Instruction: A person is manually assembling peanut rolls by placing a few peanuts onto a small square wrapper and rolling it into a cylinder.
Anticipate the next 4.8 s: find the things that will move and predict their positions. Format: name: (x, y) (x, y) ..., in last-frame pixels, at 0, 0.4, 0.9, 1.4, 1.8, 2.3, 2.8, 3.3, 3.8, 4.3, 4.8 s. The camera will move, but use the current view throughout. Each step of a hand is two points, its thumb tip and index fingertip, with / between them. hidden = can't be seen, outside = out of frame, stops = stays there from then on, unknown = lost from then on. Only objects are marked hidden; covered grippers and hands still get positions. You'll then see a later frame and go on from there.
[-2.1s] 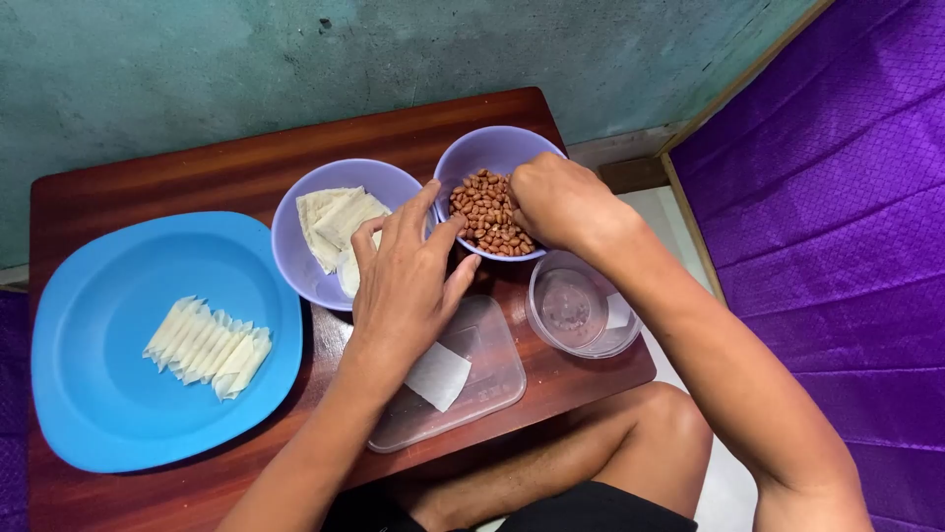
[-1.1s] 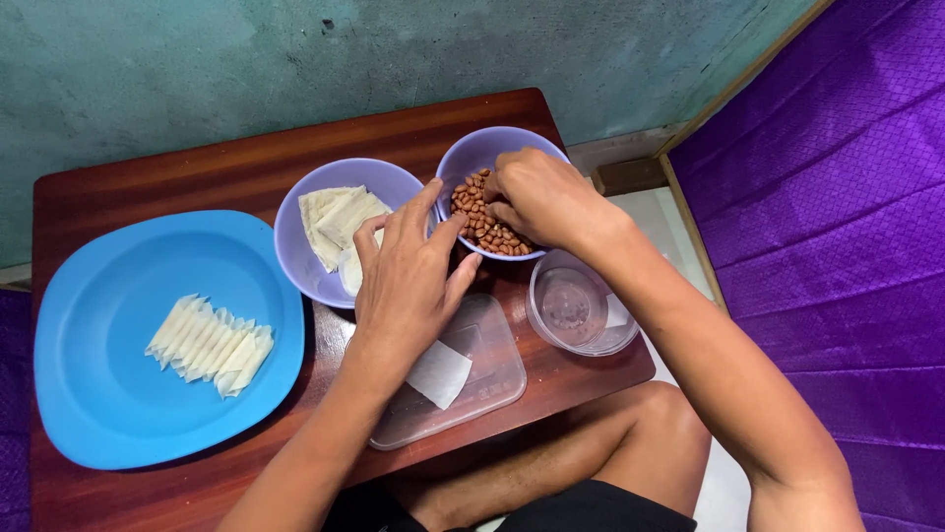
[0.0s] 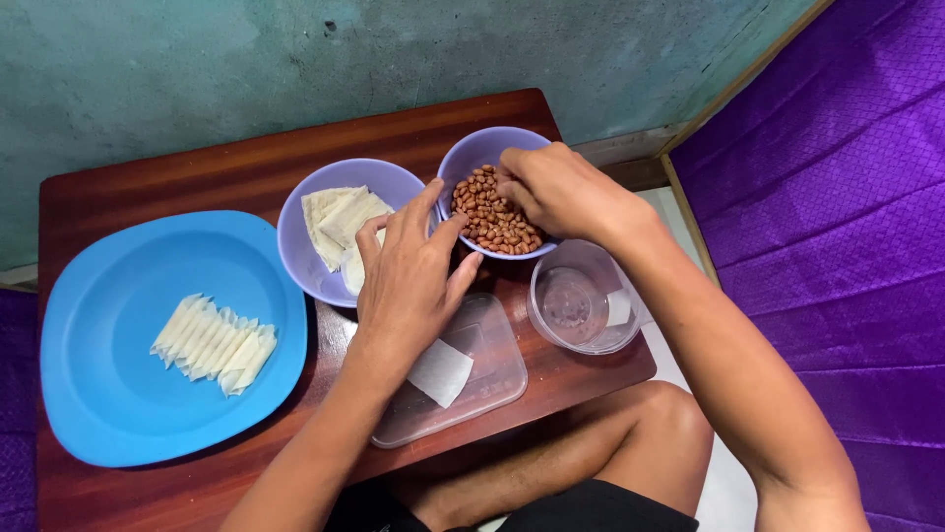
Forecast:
right hand: (510, 187)/(515, 192) (492, 204)/(501, 198) (503, 195)/(513, 191) (507, 205)/(510, 197) (509, 205)/(515, 203) (513, 192)/(514, 194) (505, 198)/(513, 194) (495, 227)/(500, 196) (532, 166)/(513, 165) (528, 210)/(524, 213) (508, 229)/(507, 219)

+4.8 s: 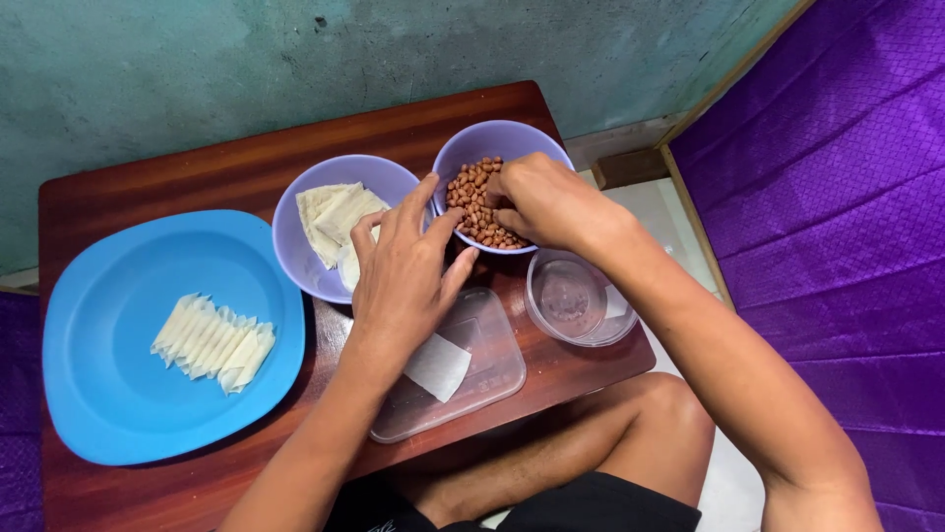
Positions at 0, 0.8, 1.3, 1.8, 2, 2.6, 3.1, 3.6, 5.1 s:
white square wrapper (peanut roll): (439, 366) (439, 366) (434, 343) (438, 338) (435, 337) (434, 337) stops
left hand: (474, 249)/(456, 214) (455, 249)/(462, 209) (429, 388)/(434, 371) (434, 380)/(437, 364) (433, 379)/(437, 363) (438, 379)/(435, 365) (437, 375)/(434, 372) stops
right hand: (504, 220)/(502, 210) (467, 385)/(467, 378) (451, 370)/(454, 363) (453, 365)/(451, 360) (452, 374)/(448, 362) (444, 367)/(448, 364) (442, 371)/(448, 369) (446, 378)/(445, 374) (442, 370)/(443, 366)

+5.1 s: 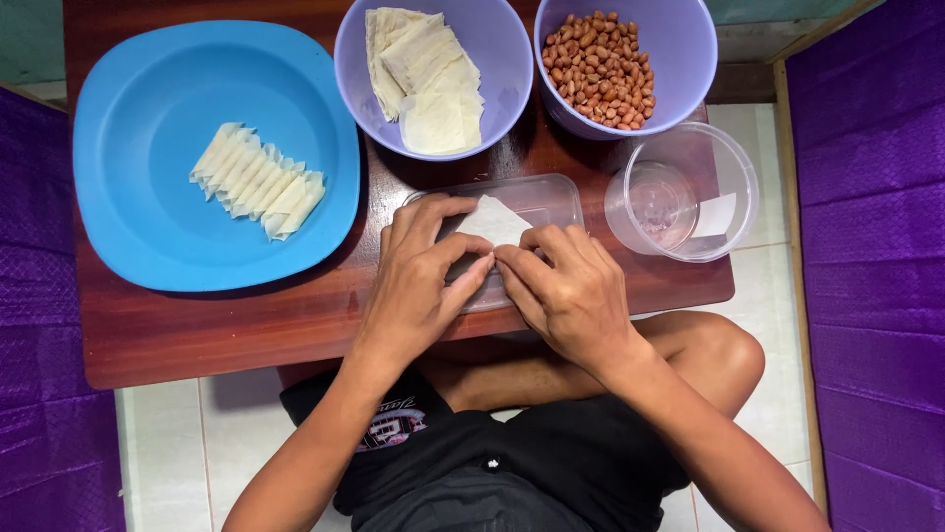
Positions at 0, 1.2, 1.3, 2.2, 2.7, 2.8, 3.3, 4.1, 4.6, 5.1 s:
white square wrapper (peanut roll): (493, 226) (485, 224) (485, 224) (482, 221) (482, 221) (482, 221) (482, 228) (486, 244) stops
left hand: (492, 260)/(488, 255) (486, 257)/(479, 229) (486, 257)/(479, 229) (481, 245)/(473, 229) (478, 243)/(475, 231) (480, 244)/(476, 234) (482, 255)/(476, 248) (484, 271)/(480, 262) (486, 263)/(481, 253) (479, 261)/(476, 245)
right hand: (504, 259)/(504, 255) (503, 245)/(499, 245) (507, 245)/(494, 239) (495, 246)/(490, 238) (492, 239)/(485, 230) (490, 236)/(488, 231) (492, 246)/(493, 250) (501, 262)/(498, 260) (500, 258)/(493, 253) (495, 255)/(490, 250)

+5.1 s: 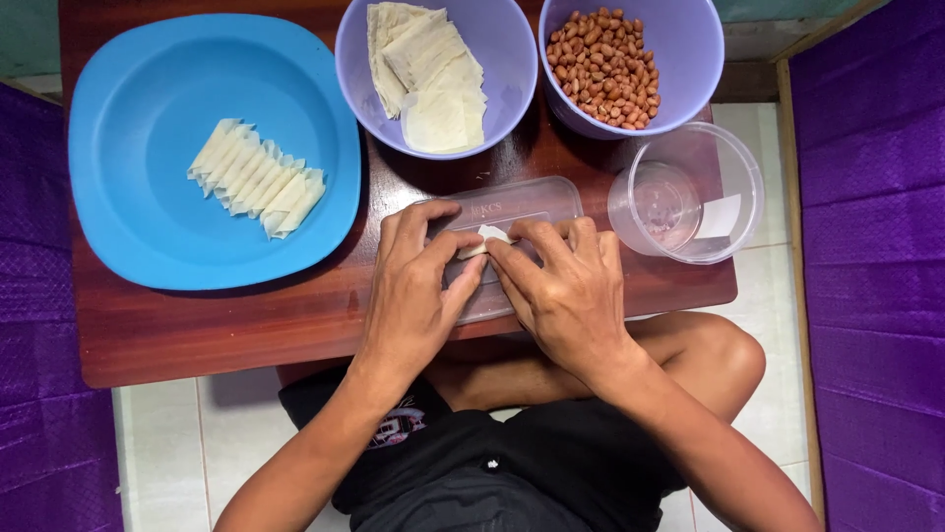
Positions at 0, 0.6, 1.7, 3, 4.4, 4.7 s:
white square wrapper (peanut roll): (484, 242) (476, 241) (511, 224) (621, 212) (627, 240) (628, 247)
left hand: (482, 259)/(479, 243) (439, 232)/(456, 214) (520, 238)/(517, 226) (633, 227)/(616, 221) (629, 246)/(623, 250) (641, 256)/(630, 258)
right hand: (498, 253)/(494, 247) (493, 238)/(486, 238) (531, 234)/(515, 222) (643, 237)/(644, 238) (672, 263)/(672, 242) (672, 259)/(688, 251)

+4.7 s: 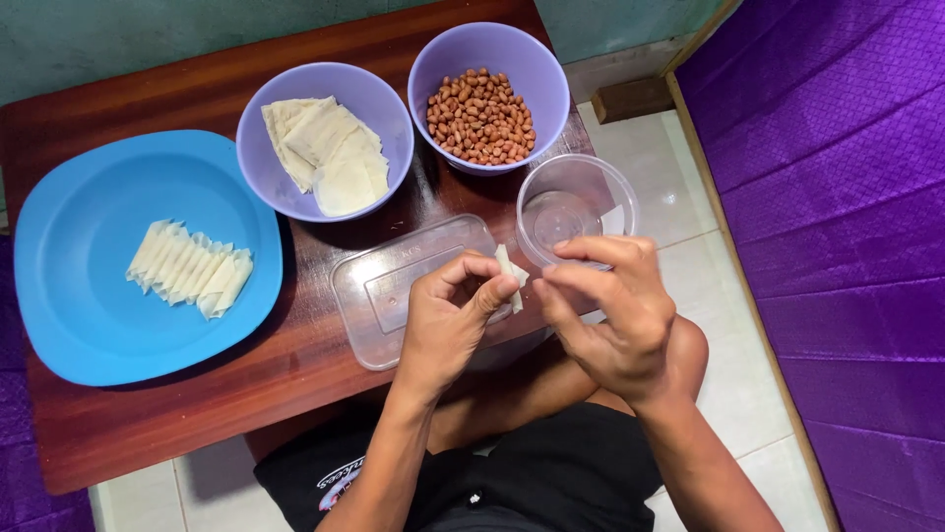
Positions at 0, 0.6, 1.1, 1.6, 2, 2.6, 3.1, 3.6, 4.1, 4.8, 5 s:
white square wrapper (peanut roll): (511, 276) (477, 284) (471, 306) (460, 305) (457, 301) (485, 286) (497, 286) (477, 293) (456, 312) (165, 305) (143, 282)
left hand: (520, 282)/(516, 285) (504, 303)/(485, 290) (498, 340)/(484, 273) (472, 319)/(468, 281) (474, 317)/(470, 294) (487, 311)/(486, 306) (492, 316)/(494, 310) (482, 316)/(475, 290) (445, 309)/(445, 288) (110, 352)/(144, 360) outside
right hand: (539, 280)/(544, 271) (501, 306)/(483, 291) (482, 318)/(471, 312) (472, 317)/(465, 317) (469, 315)/(461, 318) (489, 291)/(478, 301) (503, 288)/(497, 295) (476, 304)/(466, 311) (460, 314)/(450, 320) (183, 317)/(177, 312) (74, 282)/(73, 274)

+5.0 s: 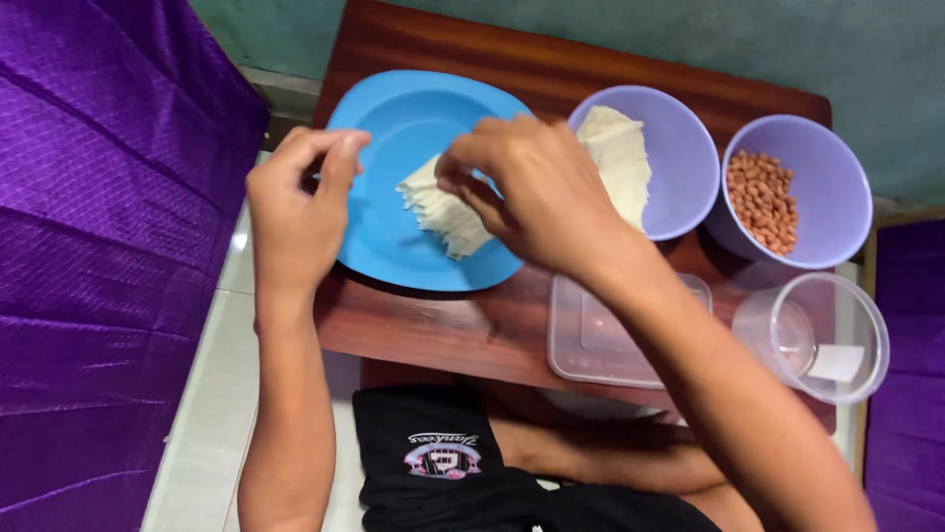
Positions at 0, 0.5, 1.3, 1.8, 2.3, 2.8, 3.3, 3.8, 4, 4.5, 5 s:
white square wrapper (peanut roll): (486, 214) (412, 158) (414, 158) (416, 159) hidden hidden hidden hidden hidden hidden hidden
thin white square wrapper: hidden hidden hidden hidden hidden hidden (658, 179) (672, 153) (676, 157) (684, 149) (682, 160)
left hand: (357, 133)/(371, 152) (390, 152)/(393, 118) (387, 156)/(396, 122) (389, 155)/(399, 124) (582, 130)/(603, 99) (648, 93)/(667, 85) (659, 174)/(664, 142) (647, 155)/(661, 152) (662, 159)/(677, 152) (658, 147)/(684, 101) (654, 143)/(676, 120)
right hand: (452, 190)/(459, 184) (437, 147)/(429, 147) (438, 143)/(421, 145) (458, 149)/(449, 155) (677, 174)/(660, 140) (636, 206)/(631, 187) (671, 189)/(673, 190) (694, 166)/(689, 144) (715, 152)/(693, 124) (687, 161)/(707, 98) (675, 174)/(692, 126)

